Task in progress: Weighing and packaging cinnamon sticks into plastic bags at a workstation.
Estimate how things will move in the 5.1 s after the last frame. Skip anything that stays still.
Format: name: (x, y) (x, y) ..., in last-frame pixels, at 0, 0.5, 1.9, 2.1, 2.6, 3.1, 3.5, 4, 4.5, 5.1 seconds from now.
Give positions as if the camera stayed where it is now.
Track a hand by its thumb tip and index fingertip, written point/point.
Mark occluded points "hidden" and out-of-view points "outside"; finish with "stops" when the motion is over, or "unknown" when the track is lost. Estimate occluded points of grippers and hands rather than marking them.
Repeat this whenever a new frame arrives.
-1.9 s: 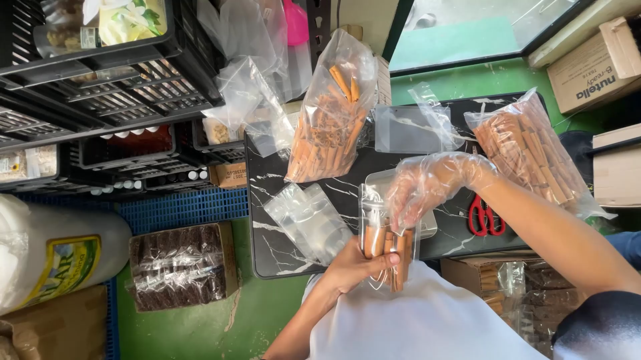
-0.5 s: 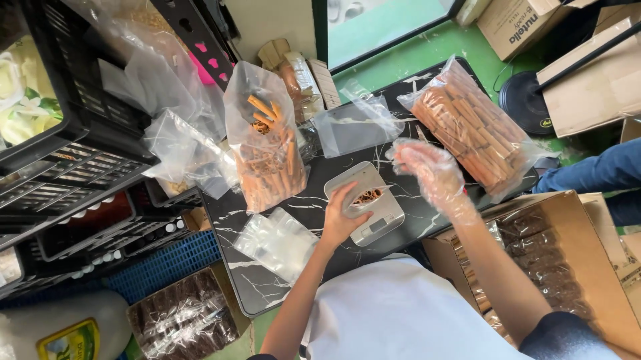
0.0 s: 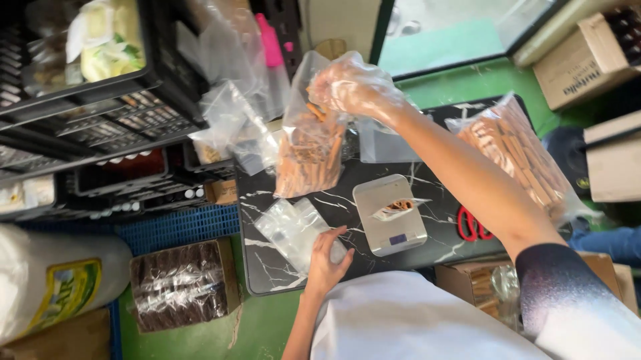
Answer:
clear zip pouch filled with cinnamon sticks: (399, 208) (399, 208) (391, 253) (390, 254) (382, 251) (384, 251) (385, 252) (383, 249) (387, 253) (389, 257)
single cinnamon stick: hidden hidden (459, 192) (460, 184) (479, 175) (416, 194) (402, 212) (394, 233) hidden hidden
left hand: (352, 249)/(345, 229) (332, 250)/(332, 237) (365, 209)/(418, 224) (364, 210)/(419, 223) (362, 213)/(412, 232) (366, 213)/(412, 247) (367, 215)/(412, 248) (369, 211)/(412, 237) (373, 216)/(417, 238) (383, 221)/(403, 237)
right hand: (316, 90)/(318, 93) (303, 94)/(314, 101) (477, 190)/(478, 179) (481, 176)/(476, 166) (492, 156)/(489, 149) (427, 202)/(413, 197) (404, 210)/(395, 212) (399, 223)/(389, 220) (396, 223)/(387, 212) (383, 232)/(380, 223)

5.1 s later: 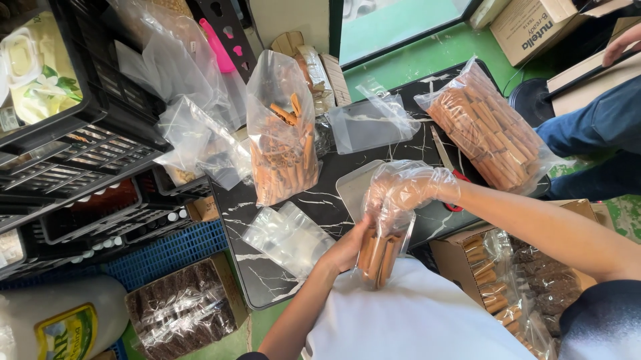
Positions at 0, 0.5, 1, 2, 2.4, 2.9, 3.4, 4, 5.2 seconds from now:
clear zip pouch filled with cinnamon sticks: (382, 246) (373, 231) (385, 203) (383, 203) (383, 203) (383, 203) (385, 201) (418, 221) (448, 240)
left hand: (370, 210)/(393, 221) (392, 248)/(381, 246) (389, 216)/(386, 190) (356, 239)/(339, 208) (355, 238)/(339, 207) (355, 235)/(340, 205) (384, 222)/(378, 190) (410, 203)/(415, 197) (448, 222)/(448, 219)
right hand: (372, 222)/(367, 213) (375, 197)/(366, 198) (409, 172)/(406, 167) (431, 198)/(431, 191) (429, 199)/(430, 192) (422, 203)/(424, 194) (397, 215)/(392, 186) (433, 209)/(431, 192) (474, 223)/(464, 221)

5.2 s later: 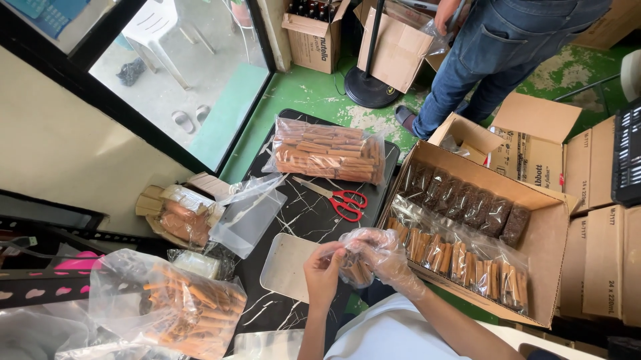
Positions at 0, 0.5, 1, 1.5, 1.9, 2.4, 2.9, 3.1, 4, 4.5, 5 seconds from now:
clear zip pouch filled with cinnamon sticks: (354, 265) (345, 266) (314, 273) (297, 280) (317, 266) (367, 255) (404, 253) (406, 254) (414, 254) (457, 233) (418, 181)
left hand: (344, 250)/(345, 245) (337, 251)/(337, 246) (304, 261)/(304, 258) (291, 266)/(291, 267) (311, 259)/(312, 258) (357, 247)/(357, 251) (387, 256)/(388, 256) (387, 255)/(390, 256) (393, 217)/(395, 220) (453, 261)/(450, 257) (392, 241)/(398, 233)
right hand: (351, 242)/(346, 245) (338, 245)/(334, 248) (303, 258)/(301, 259) (286, 266)/(286, 264) (317, 247)/(317, 252) (365, 240)/(352, 246) (394, 257)/(412, 230) (416, 234)/(405, 236) (387, 265)/(399, 239) (471, 225)/(449, 231) (421, 200)/(421, 188)

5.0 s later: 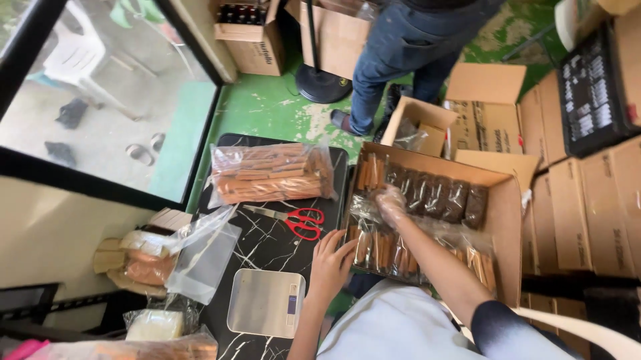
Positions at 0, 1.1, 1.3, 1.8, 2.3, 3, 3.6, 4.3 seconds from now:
clear zip pouch filled with cinnamon sticks: (370, 180) (357, 198) stops
left hand: (351, 252)/(355, 241) outside outside outside outside outside (252, 356)/outside (240, 355)/outside
right hand: (378, 198)/(377, 185) (205, 325)/(192, 319) outside/(229, 358) outside outside (210, 316)/(205, 305) outside (221, 357)/(226, 358)

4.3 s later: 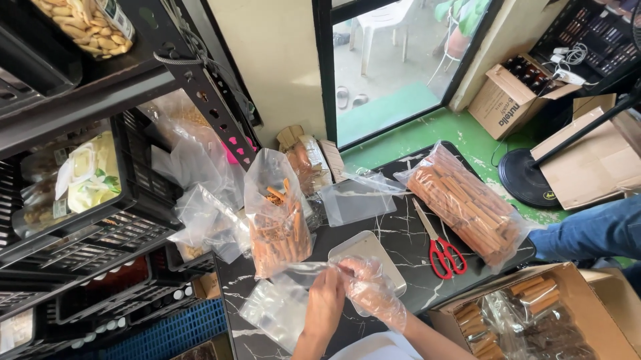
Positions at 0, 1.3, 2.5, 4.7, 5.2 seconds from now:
empty clear zip pouch: (319, 277) (327, 243) (313, 233) (269, 326) (264, 327)
large open bag of cinnamon sticks: (277, 216) (277, 216) (273, 204) (274, 214) (273, 215)
left hand: (333, 282)/(332, 288) (339, 262)/(329, 250) (273, 215)/(273, 216) (304, 322)/(273, 301) (295, 323)/(265, 303)
right hand: (337, 269)/(340, 274) (351, 263)/(341, 232) (348, 256)/(340, 236) (259, 162)/(272, 154) (253, 161)/(260, 156)

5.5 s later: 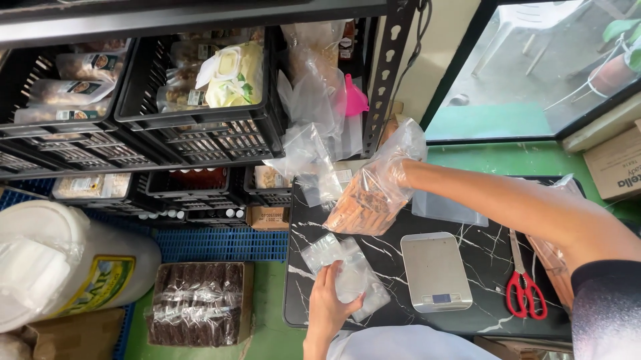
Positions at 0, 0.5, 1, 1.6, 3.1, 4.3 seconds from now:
empty clear zip pouch: (350, 282) (351, 284) (353, 288) (362, 281) (371, 239) (386, 257)
handful of cinnamon sticks: hidden hidden hidden hidden (434, 206) (378, 237)
large open bag of cinnamon sticks: (376, 185) (378, 190) (368, 199) (371, 197) (368, 187) (368, 187)
left hand: (363, 293)/(341, 263) (363, 294)/(342, 264) (367, 300)/(348, 270) (377, 294)/(353, 257) (393, 253)/(362, 217) (411, 269)/(379, 231)
right hand: (399, 150)/(403, 149) (410, 177)/(406, 179) (373, 163)/(364, 167) (364, 172)/(359, 171) (444, 192)/(446, 193) (406, 204)/(412, 199)

